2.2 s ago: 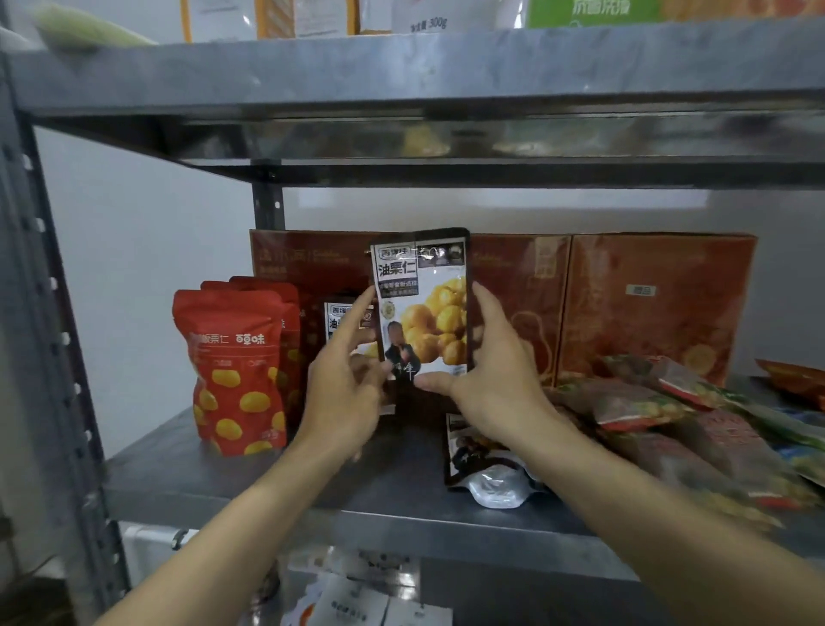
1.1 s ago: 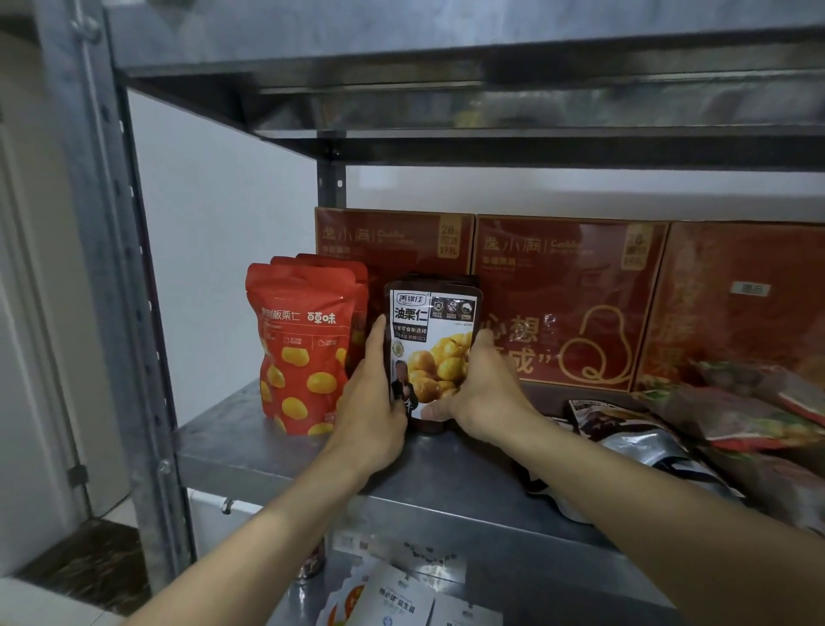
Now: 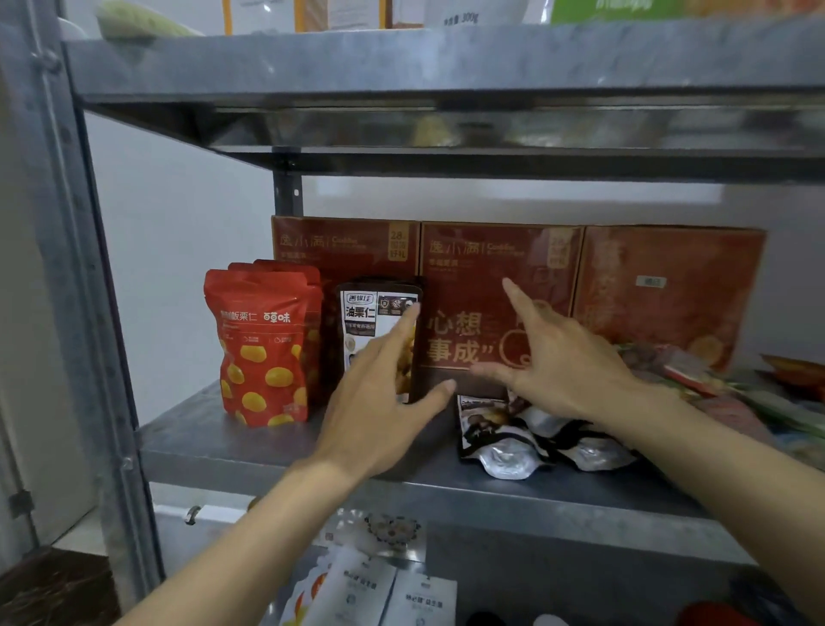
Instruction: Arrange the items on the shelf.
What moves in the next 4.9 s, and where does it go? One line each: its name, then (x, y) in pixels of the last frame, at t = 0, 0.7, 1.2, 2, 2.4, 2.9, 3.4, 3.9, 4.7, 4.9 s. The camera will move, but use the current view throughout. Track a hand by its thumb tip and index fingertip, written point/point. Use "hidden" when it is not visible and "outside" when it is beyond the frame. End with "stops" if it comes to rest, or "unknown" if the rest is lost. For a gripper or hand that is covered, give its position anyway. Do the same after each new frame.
black and white chestnut pouch: (544, 418) (545, 375) (451, 325) (375, 356) stops
black and white chestnut pouch: (498, 439) (498, 439) (498, 439) (498, 439) (498, 439) (498, 439) (506, 438) (502, 403) (364, 367) (363, 365)
left hand: (456, 379)/(417, 296) (517, 394)/(510, 357) (429, 367)/(414, 311) (352, 396)/(348, 334) (348, 397)/(357, 328) (383, 394)/(321, 312) (510, 423)/(483, 352) (485, 459)/(478, 394) (365, 417)/(332, 335) (375, 430)/(340, 333)
right hand: (467, 364)/(504, 270) (521, 380)/(559, 353) (430, 391)/(485, 290) (380, 395)/(407, 344) (375, 394)/(405, 340) (387, 369)/(454, 252) (483, 395)/(477, 362) (484, 405)/(504, 359) (351, 409)/(413, 310) (351, 424)/(410, 315)

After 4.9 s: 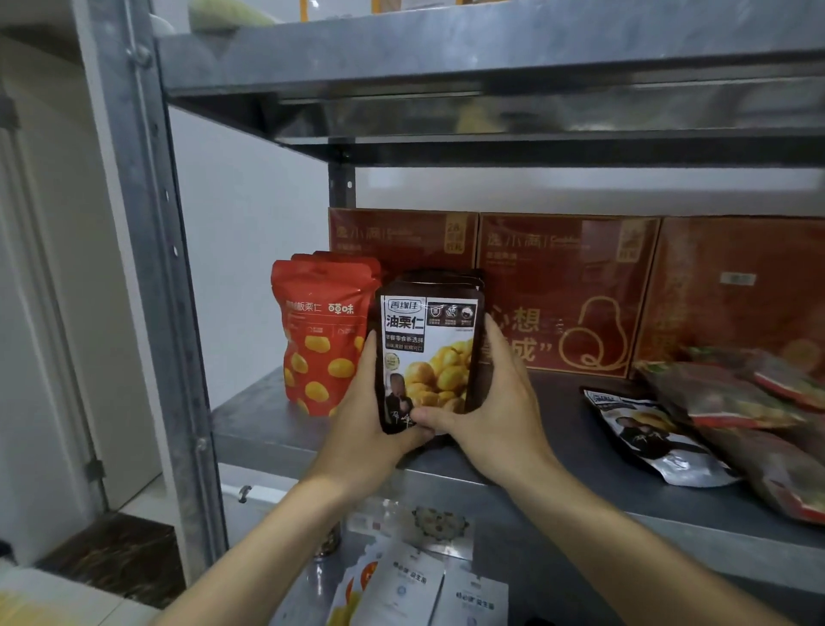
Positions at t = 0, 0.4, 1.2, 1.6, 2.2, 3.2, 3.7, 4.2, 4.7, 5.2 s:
black and white chestnut pouch: (657, 439) (657, 439) (657, 439) (657, 439) (657, 439) (582, 386) (445, 372) (427, 369) stops
left hand: (439, 425)/(407, 326) (434, 428)/(420, 320) (435, 426)/(412, 320) (435, 437)/(369, 326) (642, 428)/(609, 373) (517, 441)/(529, 356) (388, 416)/(394, 340) (366, 417)/(372, 345) (374, 409)/(353, 332) (448, 428)/(407, 312)
right hand: (415, 418)/(476, 309) (413, 415)/(473, 313) (417, 410)/(480, 314) (448, 409)/(527, 298) (629, 401)/(638, 337) (574, 428)/(596, 350) (454, 420)/(506, 317) (440, 420)/(484, 325) (428, 427)/(501, 310) (441, 468)/(526, 291)

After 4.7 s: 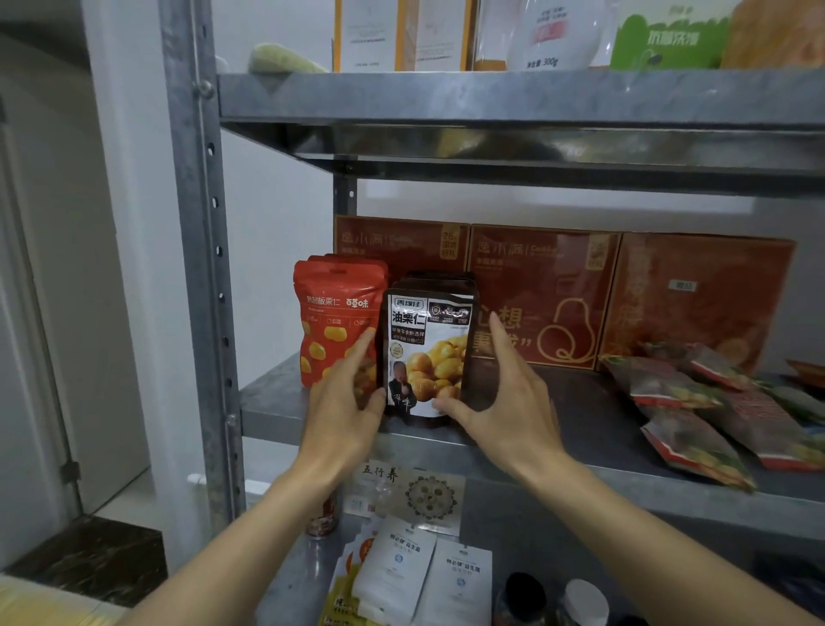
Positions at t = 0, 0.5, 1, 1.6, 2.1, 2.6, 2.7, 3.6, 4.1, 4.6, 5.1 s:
clear red-trimmed dried longan bag: (660, 383) (660, 383) (660, 383) (641, 372) (589, 341) (562, 341) (544, 351) (497, 376) (458, 376) stops
clear red-trimmed dried longan bag: (706, 365) (706, 365) (706, 365) (706, 365) (706, 365) (706, 365) (706, 365) (706, 365) (702, 364) (698, 363) (681, 335)
left hand: (386, 387)/(371, 322) (457, 391)/(423, 303) (652, 364)/(639, 303) (651, 380)/(632, 336) (601, 340)/(589, 300) (575, 353)/(568, 299) (558, 363)/(556, 314) (515, 367)/(513, 342) (641, 375)/(618, 295) (729, 351)/(687, 341) (705, 330)/(656, 310)
right hand: (434, 398)/(494, 304) (453, 418)/(516, 287) (671, 366)/(699, 280) (651, 389)/(661, 340) (609, 354)/(616, 283) (585, 348)/(597, 295) (566, 354)/(572, 312) (517, 357)/(522, 337) (645, 384)/(641, 291) (711, 367)/(718, 334) (708, 357)/(707, 306)

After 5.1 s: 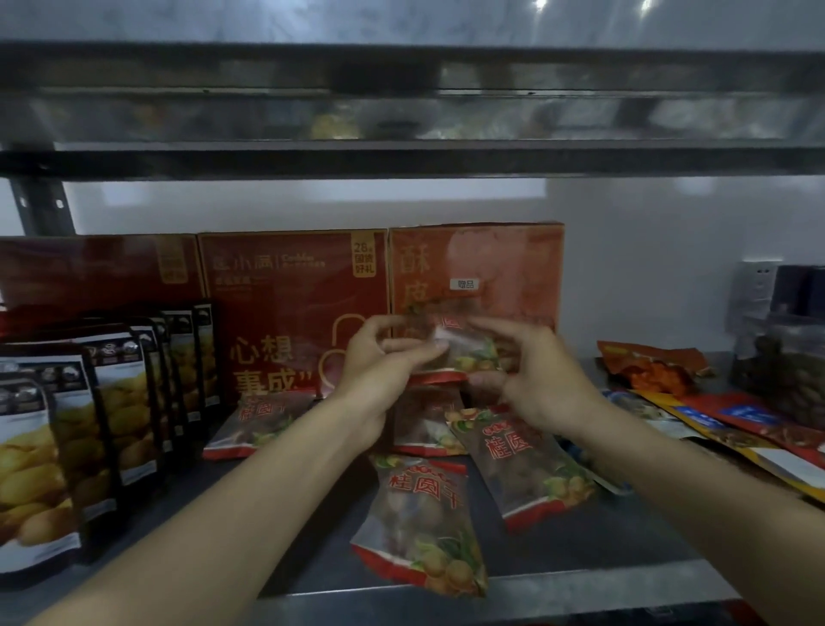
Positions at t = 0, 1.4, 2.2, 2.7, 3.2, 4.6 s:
clear red-trimmed dried longan bag: (454, 348) (355, 363) (353, 370) (350, 395) (348, 419) (333, 410)
clear red-trimmed dried longan bag: (428, 421) (428, 421) (428, 421) (428, 421) hidden (428, 371)
left hand: (453, 347)/(416, 324) (364, 369)/(350, 342) (348, 371)/(343, 345) (347, 411)/(323, 345) (336, 428)/(325, 380) (438, 386)/(425, 331)
right hand: (467, 377)/(465, 312) (359, 389)/(349, 312) (358, 381)/(347, 313) (347, 388)/(359, 345) (340, 408)/(353, 387) (431, 372)/(420, 331)

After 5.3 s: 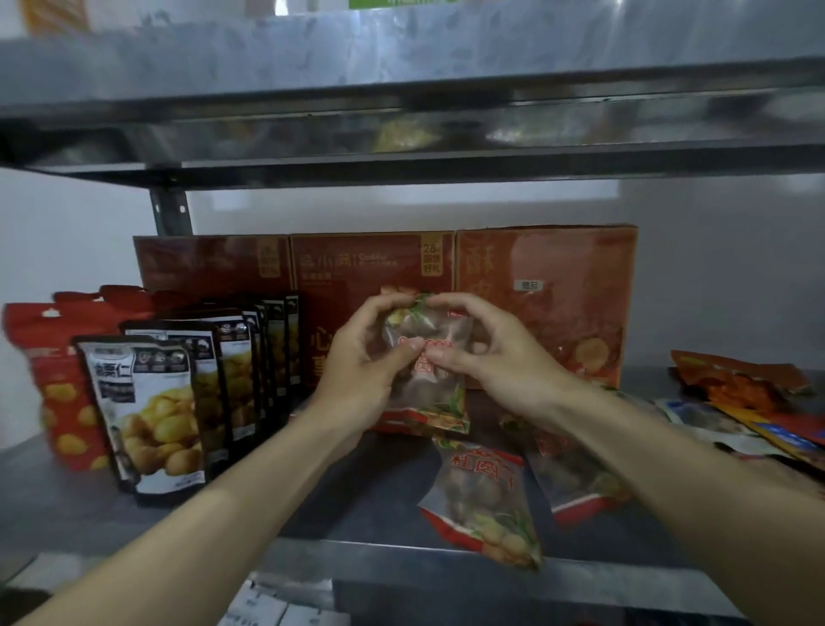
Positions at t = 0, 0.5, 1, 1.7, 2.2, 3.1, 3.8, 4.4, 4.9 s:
clear red-trimmed dried longan bag: (425, 368) (372, 393) (317, 455) (298, 456) stops
clear red-trimmed dried longan bag: (482, 501) (482, 501) (482, 501) (482, 501) (482, 501) (496, 477) (477, 390) (479, 368) (488, 359)
left hand: (422, 343)/(420, 303) (360, 353)/(371, 328) (311, 412)/(329, 393) (331, 416)/(322, 349) (458, 470)/(441, 344) (532, 543)/(506, 416) (493, 392)/(445, 340) (496, 371)/(492, 350) (504, 353)/(498, 332)
right hand: (427, 348)/(420, 303) (379, 365)/(376, 324) (320, 431)/(332, 403) (315, 410)/(342, 339) (486, 420)/(492, 324) (558, 504)/(536, 419) (487, 402)/(523, 342) (486, 388)/(486, 355) (491, 384)/(482, 356)

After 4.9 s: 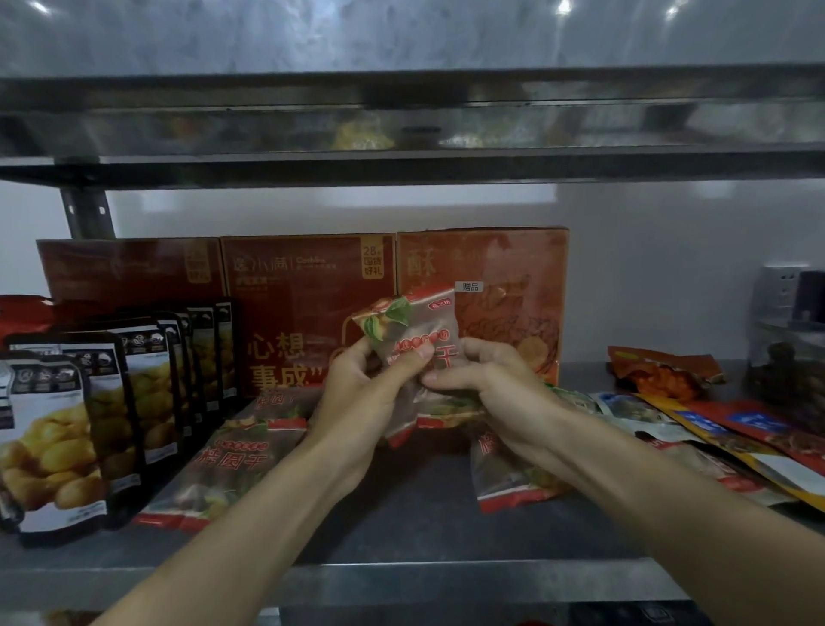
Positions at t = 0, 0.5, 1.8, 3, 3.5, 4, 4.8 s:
clear red-trimmed dried longan bag: (419, 361) (440, 375) (426, 354) (423, 407) (430, 408) (430, 408) hidden
clear red-trimmed dried longan bag: (513, 469) (513, 469) (513, 469) (513, 469) (513, 469) (512, 446) (499, 400)
left hand: (433, 355)/(428, 333) (443, 351)/(443, 337) (424, 361)/(429, 356) (403, 400)/(407, 372) (451, 403)/(441, 326) (514, 474)/(493, 387) (489, 396)/(497, 377)
right hand: (424, 387)/(416, 359) (432, 345)/(444, 344) (432, 352)/(428, 370) (426, 386)/(439, 386) (447, 373)/(466, 294) (503, 452)/(515, 386) (494, 382)/(489, 380)

